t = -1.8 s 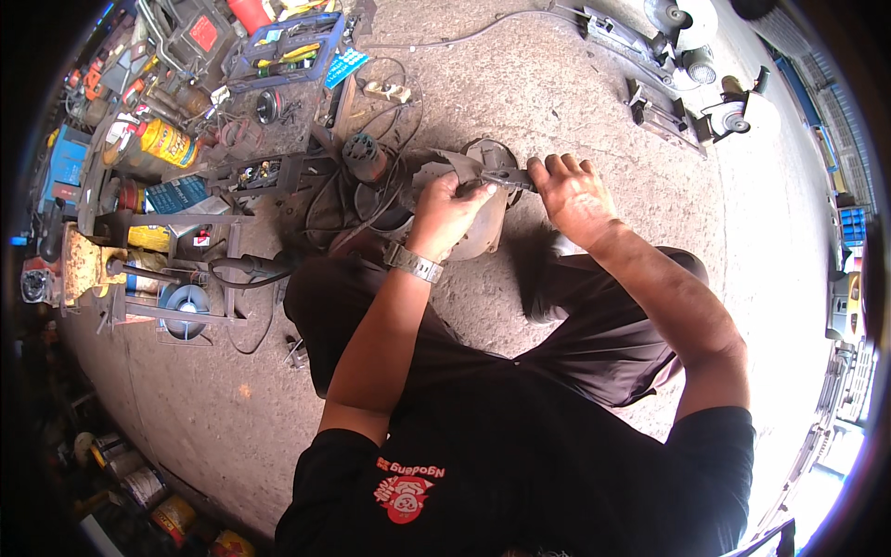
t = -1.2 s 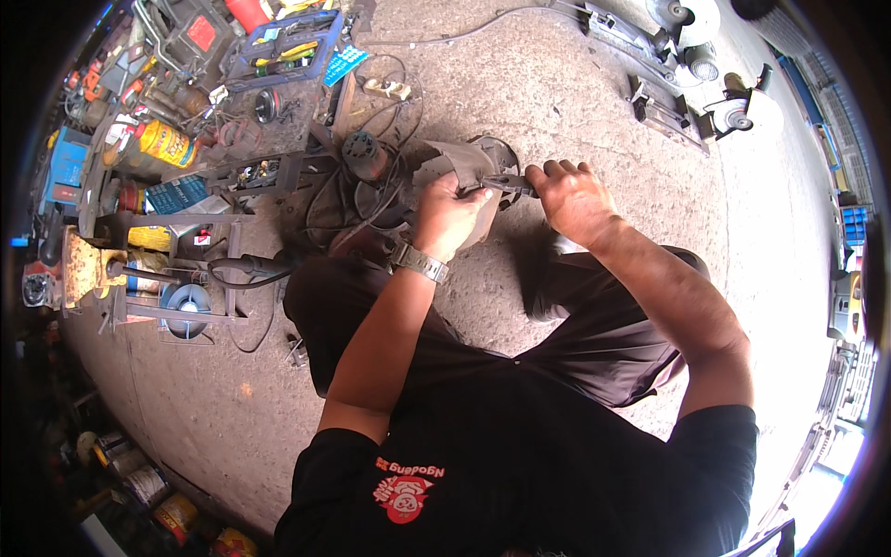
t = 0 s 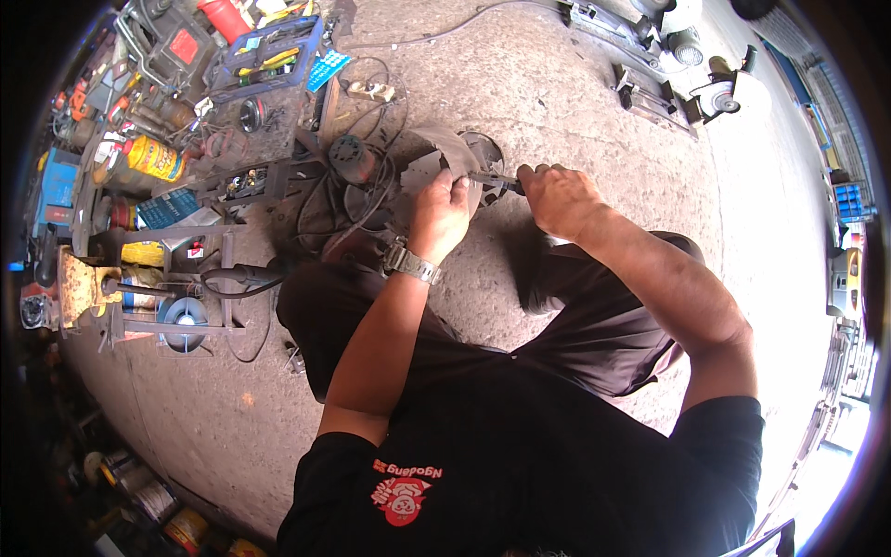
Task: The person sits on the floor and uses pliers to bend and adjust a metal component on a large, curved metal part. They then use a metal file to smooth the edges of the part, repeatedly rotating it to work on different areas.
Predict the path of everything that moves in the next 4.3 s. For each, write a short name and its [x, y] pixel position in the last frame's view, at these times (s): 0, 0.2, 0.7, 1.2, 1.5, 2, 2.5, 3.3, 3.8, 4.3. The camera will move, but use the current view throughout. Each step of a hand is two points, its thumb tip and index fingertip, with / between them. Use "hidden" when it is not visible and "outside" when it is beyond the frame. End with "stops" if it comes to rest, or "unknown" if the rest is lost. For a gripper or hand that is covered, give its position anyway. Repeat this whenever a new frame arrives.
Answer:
worn gray-brown welding helmet: [443, 167] [444, 171] [446, 172] [447, 169] [446, 169] [460, 156] [466, 162] [479, 208] [480, 216] [479, 206]
dark-handled pliers: [510, 182] [510, 181] [523, 213] [524, 221] [524, 219] [528, 237] [532, 234] [516, 187] [517, 188] [530, 193]
left hand: [465, 178]/[457, 186] [462, 173]/[456, 184] [474, 188]/[466, 197] [481, 189]/[472, 196] [480, 191]/[473, 196] [476, 196]/[470, 201] [478, 185]/[471, 195] [467, 179]/[470, 194] [470, 182]/[477, 186] [474, 183]/[463, 202]
right hand: [535, 189]/[531, 182] [534, 189]/[531, 184] [518, 235]/[535, 236] [527, 245]/[536, 235] [540, 237]/[541, 228] [510, 251]/[516, 264] [531, 249]/[536, 233] [543, 202]/[525, 163] [546, 201]/[525, 167] [544, 203]/[529, 181]

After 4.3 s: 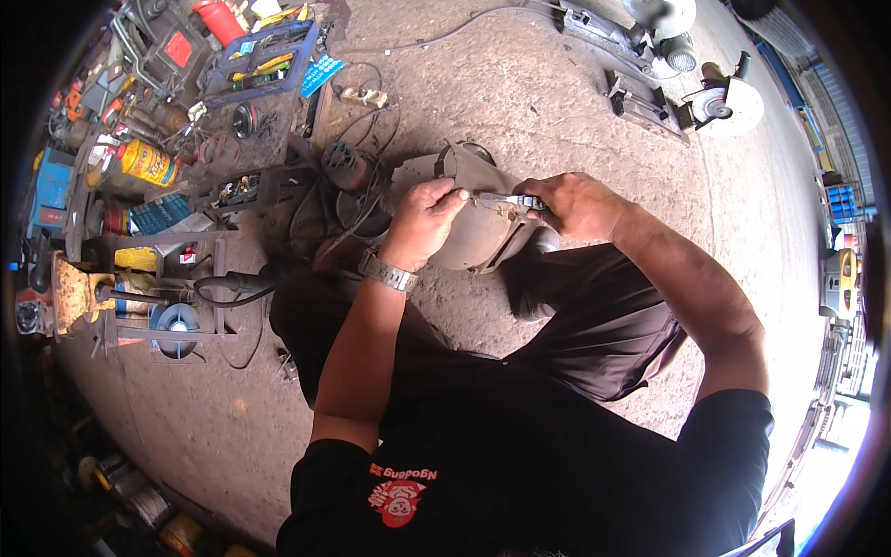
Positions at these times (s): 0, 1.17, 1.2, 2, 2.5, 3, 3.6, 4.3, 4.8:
worn gray-brown welding helmet: [471, 216] [431, 178] [431, 178] [464, 172] [456, 203] [454, 209] [444, 196] [464, 173] [460, 206]
dark-handled pliers: [522, 202] [508, 230] [507, 229] [513, 259] [509, 212] [505, 208] [509, 221] [503, 260] [533, 245]
left hand: [466, 193]/[455, 212] [467, 198]/[457, 205] [467, 199]/[458, 206] [471, 196]/[461, 206] [457, 192]/[449, 212] [457, 192]/[449, 213] [464, 203]/[455, 214] [453, 188]/[450, 194] [447, 188]/[448, 204]
right hand: [535, 212]/[521, 190] [511, 249]/[517, 231] [510, 250]/[515, 232] [506, 266]/[489, 270] [535, 229]/[529, 197] [533, 227]/[529, 198] [531, 235]/[530, 223] [494, 274]/[483, 267] [517, 259]/[516, 241]

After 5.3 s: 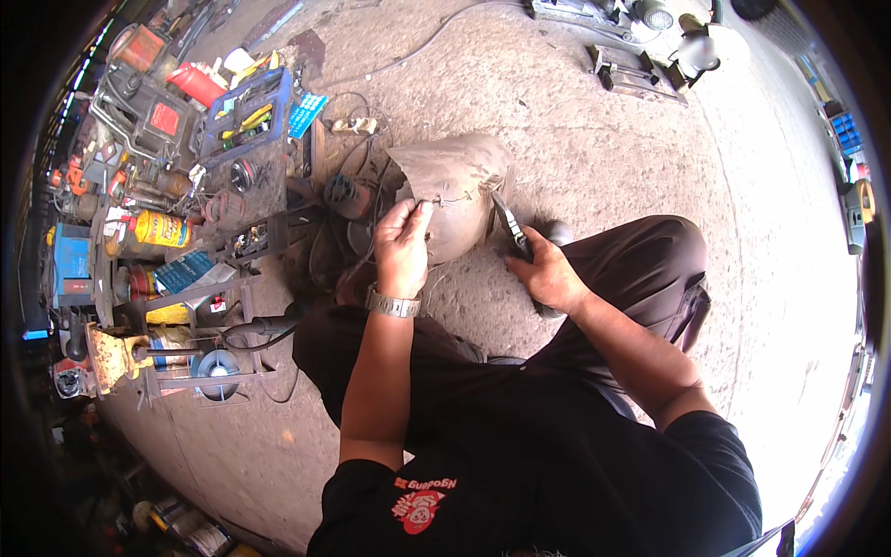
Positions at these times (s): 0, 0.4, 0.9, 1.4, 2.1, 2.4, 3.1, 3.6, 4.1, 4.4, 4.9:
worn gray-brown welding helmet: [448, 192] [448, 175] [449, 181] [433, 209] [438, 220] [440, 226] [441, 224] [444, 194] [450, 198] [471, 182] [479, 167]
dark-handled pliers: [518, 237] [514, 233] [515, 233] [505, 206] [488, 196] [487, 193] [492, 203] [520, 254] [532, 247] [538, 209] [544, 190]
left hand: [427, 205]/[425, 226] [425, 205]/[427, 206] [437, 210]/[438, 200] [438, 207]/[439, 216] [437, 205]/[437, 217] [438, 205]/[438, 217] [442, 204]/[439, 226] [462, 224]/[456, 225] [443, 213]/[446, 222] [462, 222]/[467, 220] [471, 220]/[471, 226]
right hand: [509, 261]/[513, 235] [509, 258]/[511, 230] [514, 257]/[513, 219] [545, 222]/[519, 181] [526, 205]/[496, 171] [526, 203]/[496, 168] [527, 209]/[502, 175] [514, 278]/[519, 281] [518, 258]/[515, 253] [512, 220]/[521, 206] [500, 218]/[542, 179]

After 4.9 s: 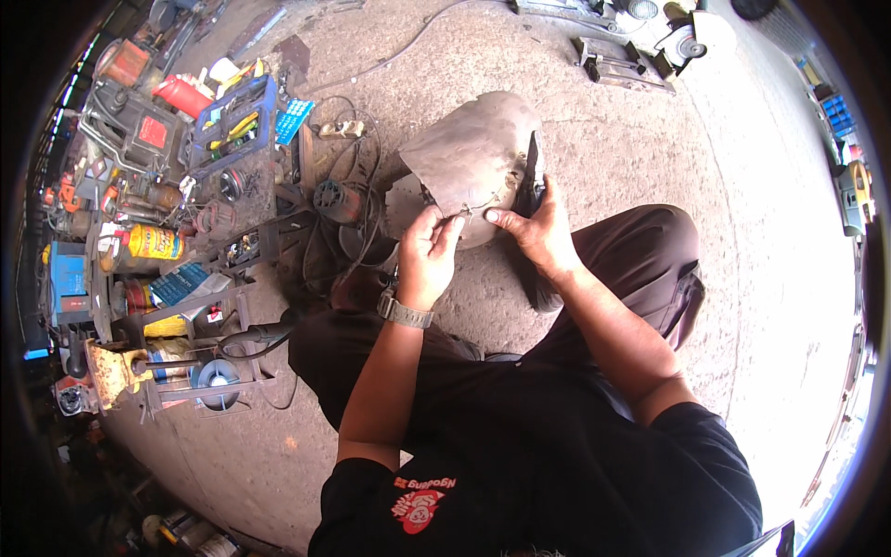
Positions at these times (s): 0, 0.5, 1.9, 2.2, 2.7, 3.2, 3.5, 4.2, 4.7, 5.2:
worn gray-brown welding helmet: [464, 164] [465, 158] [447, 184] [449, 165] [456, 159] [448, 168] [430, 168] [416, 161] stops
dark-handled pliers: [530, 184] [530, 178] [506, 176] [511, 172] [516, 176] [564, 151] [551, 172] [511, 189] [514, 185] [507, 192]
left hand: [458, 218]/[458, 223] [451, 217]/[453, 204] [447, 221]/[456, 209] [436, 209]/[448, 187] [435, 219]/[444, 190] [365, 205]/[392, 177] [342, 202]/[380, 172] [327, 208]/[365, 173] stops
right hand: [488, 214]/[529, 173] [484, 218]/[531, 163] [482, 212]/[504, 172] [489, 208]/[504, 162] [496, 210]/[504, 167] [545, 175]/[543, 148] [538, 188]/[538, 164] [499, 213]/[495, 201] [501, 212]/[499, 203] [497, 210]/[496, 210]

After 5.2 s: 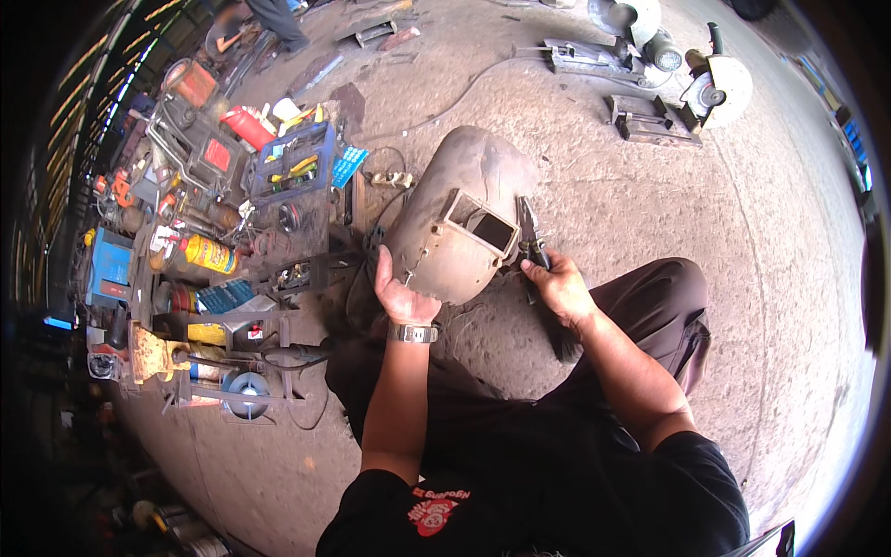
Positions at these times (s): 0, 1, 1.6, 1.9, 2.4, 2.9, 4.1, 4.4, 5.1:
worn gray-brown welding helmet: [459, 216] [433, 258] [448, 271] [461, 280] [411, 250] [421, 248] [469, 230] [465, 224] [442, 202]
dark-handled pliers: [533, 246] [505, 255] [498, 250] [501, 249] [506, 248] [496, 251] [578, 199] [575, 189] [562, 208]
left hand: [378, 247]/[413, 222] [425, 245]/[448, 243] [428, 247]/[467, 235] [435, 247]/[473, 241] [429, 246]/[446, 234] [439, 248]/[460, 253] [384, 242]/[415, 224] [370, 229]/[407, 214] [345, 230]/[356, 228]
right hand: [523, 262]/[523, 263] [524, 283]/[520, 235] [522, 260]/[504, 223] [520, 254]/[515, 240] [504, 267]/[510, 247] [509, 263]/[503, 237] [562, 197]/[558, 204] [559, 194]/[555, 194] [542, 218]/[540, 210]

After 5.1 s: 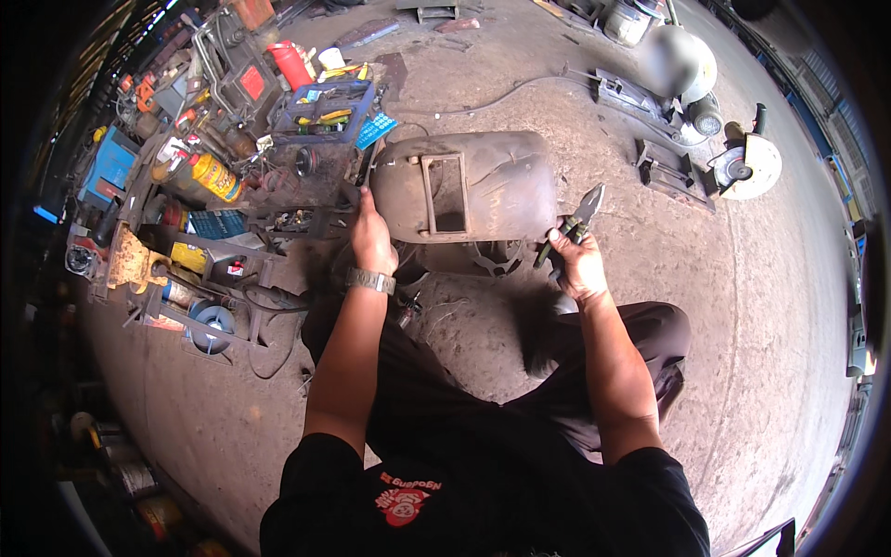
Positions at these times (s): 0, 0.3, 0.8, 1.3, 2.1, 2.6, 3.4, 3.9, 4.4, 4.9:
worn gray-brown welding helmet: [464, 188] [447, 207] [464, 192] [470, 220] [444, 226] [448, 222] [467, 187] [468, 170] [476, 161] [474, 162]
dark-handled pliers: [575, 226] [567, 224] [555, 240] [559, 234] [521, 265] [531, 255] [550, 243] [558, 233] stops
left hand: [361, 188]/[370, 190] [359, 143]/[370, 150] [407, 98]/[401, 131] [385, 183]/[418, 180] [364, 182]/[378, 180] [368, 184]/[386, 182] [434, 212]/[415, 166] [409, 201]/[416, 170] [413, 197]/[421, 186] [413, 197]/[416, 188]
right hand: [553, 229]/[553, 222] [551, 226]/[540, 219] [542, 232]/[531, 229] [546, 228]/[536, 223] [509, 262]/[503, 268] [520, 251]/[512, 256] [529, 245]/[531, 240] [532, 236]/[536, 229] [531, 236]/[533, 230] [525, 238]/[527, 227]

